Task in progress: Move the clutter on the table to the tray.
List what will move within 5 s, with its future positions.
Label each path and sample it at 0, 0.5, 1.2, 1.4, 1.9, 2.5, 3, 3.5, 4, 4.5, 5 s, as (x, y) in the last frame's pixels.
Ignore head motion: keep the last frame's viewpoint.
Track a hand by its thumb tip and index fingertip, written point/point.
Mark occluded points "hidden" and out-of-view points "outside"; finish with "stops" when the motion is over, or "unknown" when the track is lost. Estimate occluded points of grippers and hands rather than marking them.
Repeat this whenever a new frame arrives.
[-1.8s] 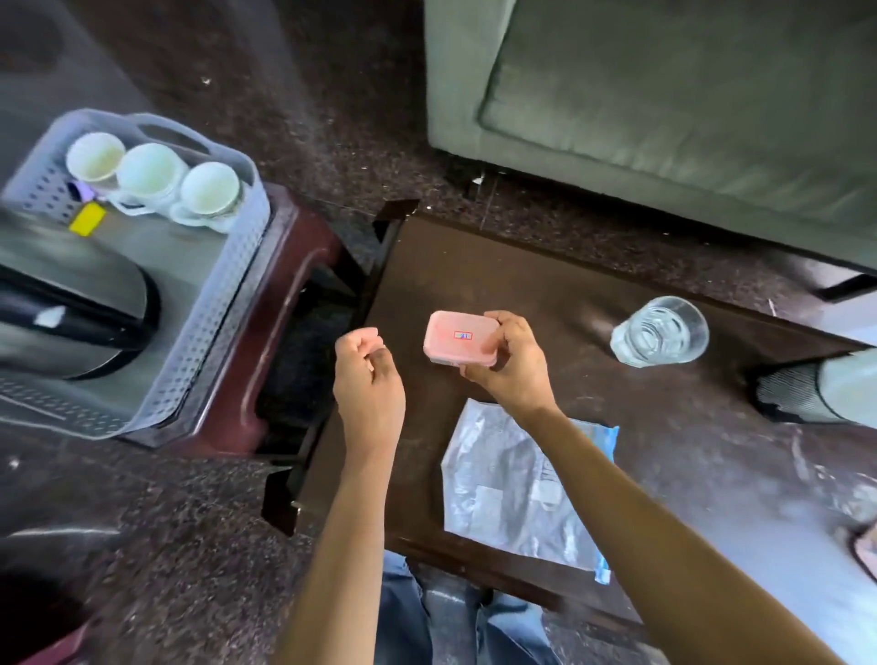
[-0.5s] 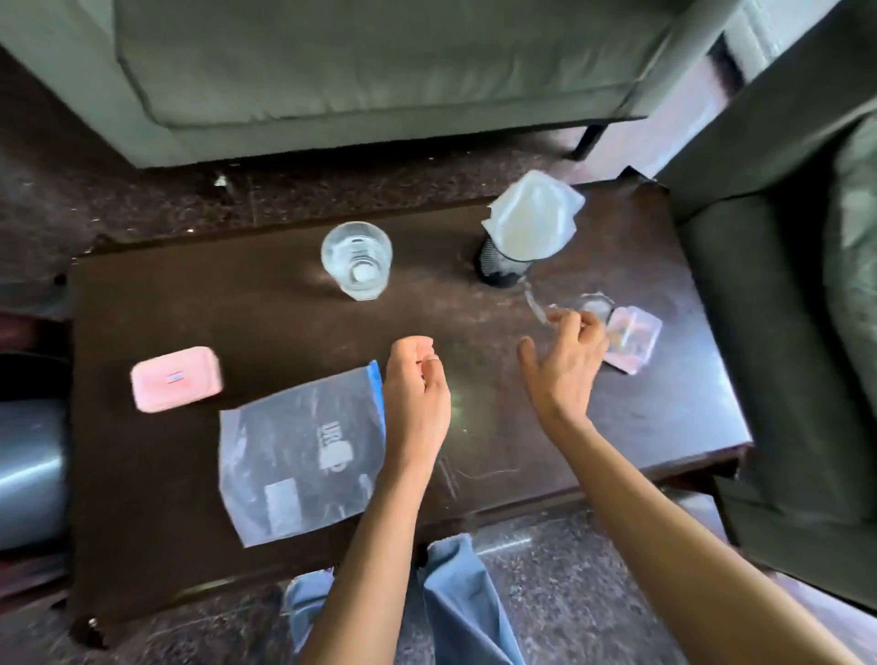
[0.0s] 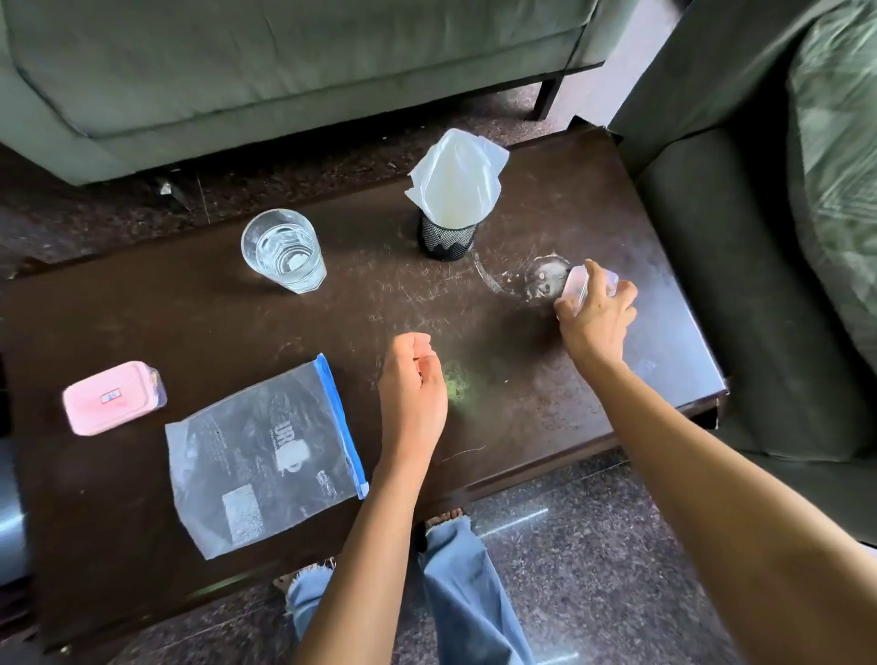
small pink lidded box: (112, 398) (112, 398) (112, 398) (112, 398) (112, 398) (112, 398) (112, 398) (112, 398) outside outside outside
small pink lidded box: (586, 287) (398, 335) (85, 353) outside outside outside outside stops
left hand: (423, 350)/(429, 339) (335, 335)/(328, 296) outside outside outside outside outside outside outside outside outside
right hand: (568, 301)/(589, 265) (408, 306)/(378, 310) (72, 397)/(59, 322) outside outside outside outside (132, 437)/(84, 362) outside outside outside

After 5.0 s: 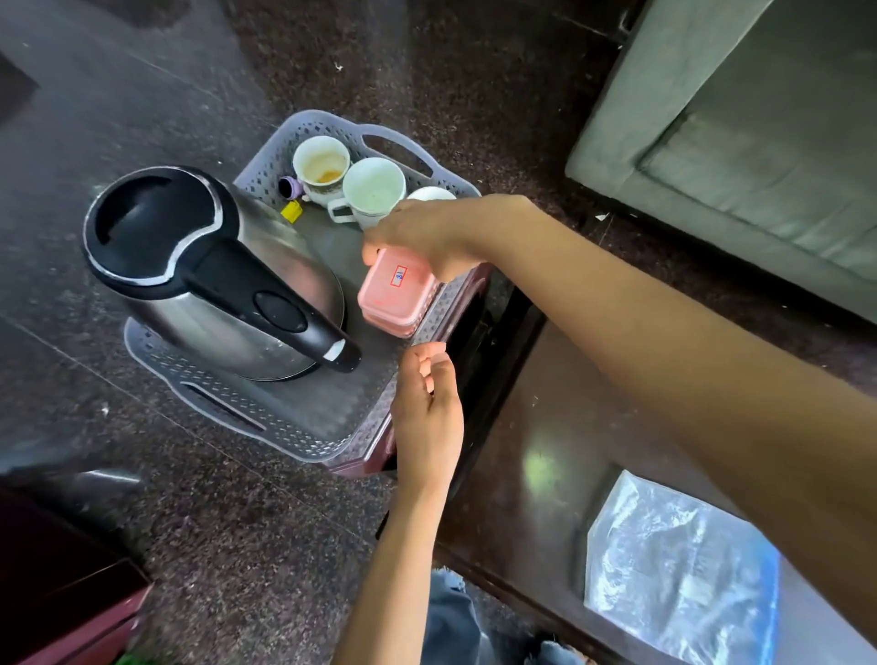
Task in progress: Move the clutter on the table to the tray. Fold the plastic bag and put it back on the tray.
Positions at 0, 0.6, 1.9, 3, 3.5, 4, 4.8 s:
clear zip bag with blue seal: (681, 576) (681, 576) (681, 576) (735, 594) (728, 594) (726, 590) (745, 551)
left hand: (437, 359)/(447, 346) (490, 368)/(496, 360) (630, 564)/(626, 512) (774, 581)/(740, 522) (768, 569)/(739, 517) (761, 561)/(745, 526) (756, 510)/(746, 511)
right hand: (442, 266)/(368, 255) (498, 262)/(455, 187) (710, 574)/(732, 540) (698, 570)/(742, 542) (762, 624)/(802, 587) (780, 617)/(788, 600) (762, 552)/(760, 548)

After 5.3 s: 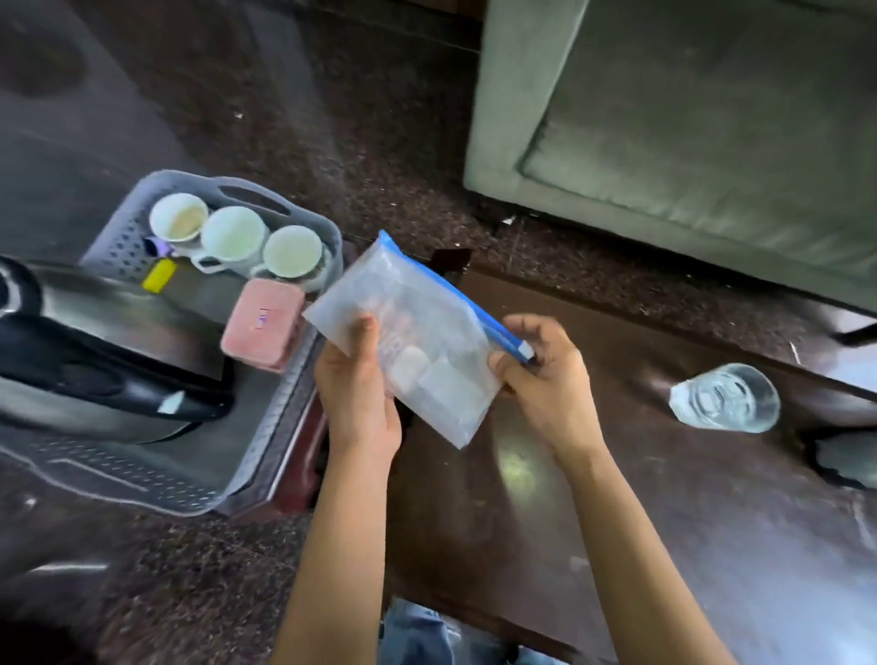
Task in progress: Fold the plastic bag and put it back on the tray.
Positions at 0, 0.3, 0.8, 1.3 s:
clear zip bag with blue seal: (415, 337) (275, 241) (230, 233) (234, 233)
left hand: (369, 311)/(367, 296) (233, 253)/(169, 241) (202, 250)/(155, 236) (212, 239)/(159, 231)
right hand: (492, 356)/(501, 328) (369, 251)/(375, 219) (309, 245)/(309, 221) (314, 231)/(317, 210)

